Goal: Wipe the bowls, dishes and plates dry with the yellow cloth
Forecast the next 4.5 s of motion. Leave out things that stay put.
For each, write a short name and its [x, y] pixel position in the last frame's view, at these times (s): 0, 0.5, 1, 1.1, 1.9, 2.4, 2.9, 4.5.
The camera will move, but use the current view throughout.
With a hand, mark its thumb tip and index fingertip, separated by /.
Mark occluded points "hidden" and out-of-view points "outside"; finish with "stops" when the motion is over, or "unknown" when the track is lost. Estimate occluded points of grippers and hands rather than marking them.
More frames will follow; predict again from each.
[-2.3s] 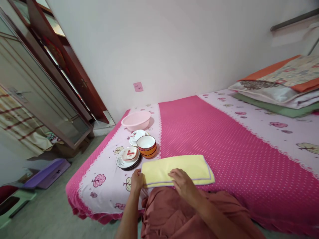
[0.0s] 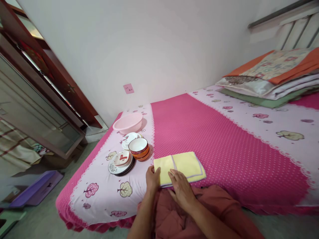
yellow cloth: [179, 167] [188, 162] [187, 164] [178, 167] [172, 183] [166, 156] [176, 148] [182, 143]
red floral bowl with white inside: [138, 145] [138, 145] [138, 145] [138, 145] [138, 145] [138, 145] [138, 145] [171, 147]
right hand: [172, 186]/[166, 173] [188, 168]/[187, 167] [193, 171]/[192, 176] [196, 168]/[193, 171] [170, 171]/[169, 168] [168, 151]/[165, 151] [176, 145]/[175, 144] [179, 141]/[177, 143]

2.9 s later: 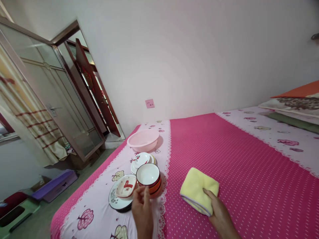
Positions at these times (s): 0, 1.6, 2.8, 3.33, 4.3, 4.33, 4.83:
yellow cloth: [199, 190] [211, 187] [209, 190] [228, 191] [197, 199] [197, 199] [183, 189]
red floral bowl with white inside: [148, 176] [193, 188] [182, 182] [180, 181] [184, 182] [184, 182] [179, 175]
left hand: [148, 186]/[146, 187] [183, 180]/[186, 183] [165, 175]/[175, 170] [164, 175]/[170, 169] [179, 186]/[179, 169] [179, 185]/[178, 169] [170, 179]/[176, 174]
right hand: [201, 187]/[198, 183] [207, 183]/[202, 182] [211, 182]/[212, 183] [232, 182]/[234, 183] [187, 178]/[184, 171] [188, 178]/[184, 170] [177, 202]/[176, 173]

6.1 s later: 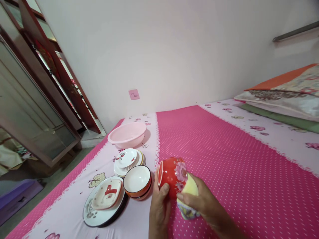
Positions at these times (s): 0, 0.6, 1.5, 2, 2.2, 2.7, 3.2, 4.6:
yellow cloth: [189, 195] [189, 194] [181, 192] [193, 192] [199, 192] [203, 198] [206, 162] [202, 197]
red floral bowl with white inside: [172, 177] [173, 176] [172, 174] [172, 176] [181, 171] [184, 178] [178, 179] [177, 184]
left hand: [166, 183]/[162, 165] [166, 180]/[166, 171] [163, 171]/[171, 168] [162, 172]/[171, 168] [162, 172]/[175, 172] [167, 177]/[168, 170] [171, 175]/[170, 173] [157, 173]/[162, 172]
right hand: [177, 196]/[171, 179] [175, 192]/[171, 175] [174, 195]/[169, 186] unknown

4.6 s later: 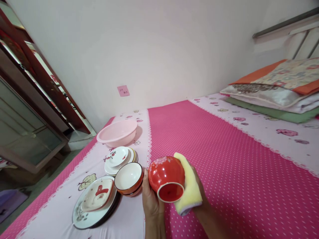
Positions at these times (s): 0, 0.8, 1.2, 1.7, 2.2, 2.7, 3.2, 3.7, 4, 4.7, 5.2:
yellow cloth: [189, 187] [185, 187] [188, 184] [189, 189] [188, 174] [178, 180] [187, 181] [193, 166] [183, 188] [180, 184] [178, 182]
red floral bowl with white inside: [167, 178] [168, 178] [168, 178] [181, 197] [168, 176] [164, 173] [165, 170] [168, 173] [177, 202] [161, 178] [171, 169]
right hand: [167, 178]/[171, 160] [182, 164]/[172, 166] [180, 170]/[176, 159] [182, 168]/[180, 168] [185, 158]/[184, 154] [178, 169]/[172, 168] [184, 166]/[182, 169] [196, 153]/[194, 147] [171, 173]/[166, 159] unknown

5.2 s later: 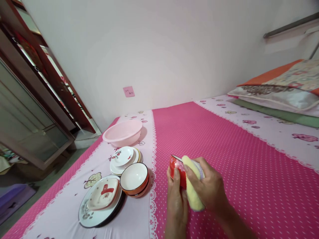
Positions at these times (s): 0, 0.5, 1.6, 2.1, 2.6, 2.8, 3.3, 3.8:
yellow cloth: [193, 184] [204, 173] [204, 190] [228, 201] [195, 195] stops
red floral bowl with white inside: [178, 171] [174, 177] [195, 201] [186, 174] [182, 164] [165, 144] [157, 153] [155, 152]
left hand: [176, 167]/[177, 162] [159, 171]/[172, 165] [177, 172]/[196, 169] [165, 170]/[174, 161] [163, 169]/[167, 163] [168, 177]/[173, 174] [164, 180]/[166, 176] [165, 180]/[165, 177]
right hand: [185, 166]/[190, 168] [204, 159]/[204, 155] [192, 172]/[186, 163] [207, 166]/[207, 158] [187, 163]/[184, 164] [174, 147]/[170, 147] [159, 152]/[162, 152] [164, 150]/[165, 147]

